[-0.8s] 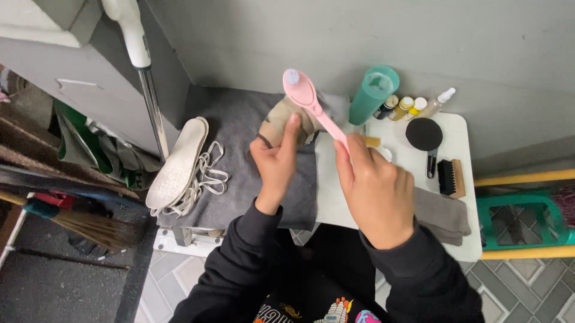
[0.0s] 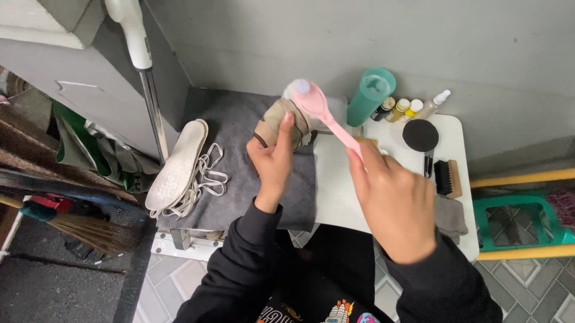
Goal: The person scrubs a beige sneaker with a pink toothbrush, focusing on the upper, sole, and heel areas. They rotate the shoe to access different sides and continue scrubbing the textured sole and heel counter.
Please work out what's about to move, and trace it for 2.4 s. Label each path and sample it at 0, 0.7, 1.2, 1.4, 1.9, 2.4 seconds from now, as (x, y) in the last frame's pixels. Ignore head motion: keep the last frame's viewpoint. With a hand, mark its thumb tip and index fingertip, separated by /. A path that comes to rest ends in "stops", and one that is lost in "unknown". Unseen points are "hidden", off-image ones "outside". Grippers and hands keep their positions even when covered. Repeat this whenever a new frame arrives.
beige sneaker: (284, 119) (280, 117) (277, 113) (274, 110) (268, 104) (273, 107)
pink long-handled brush: (333, 126) (326, 130) (328, 135) (310, 118) (312, 124) (321, 135)
left hand: (288, 117)/(295, 133) (284, 118)/(282, 116) (276, 103)/(275, 101) (269, 97)/(270, 94) (259, 93)/(262, 94) (264, 95)/(266, 100)
right hand: (354, 153)/(363, 149) (338, 157)/(348, 151) (341, 159)/(347, 154) (322, 142)/(328, 136) (321, 144)/(327, 139) (334, 156)/(338, 151)

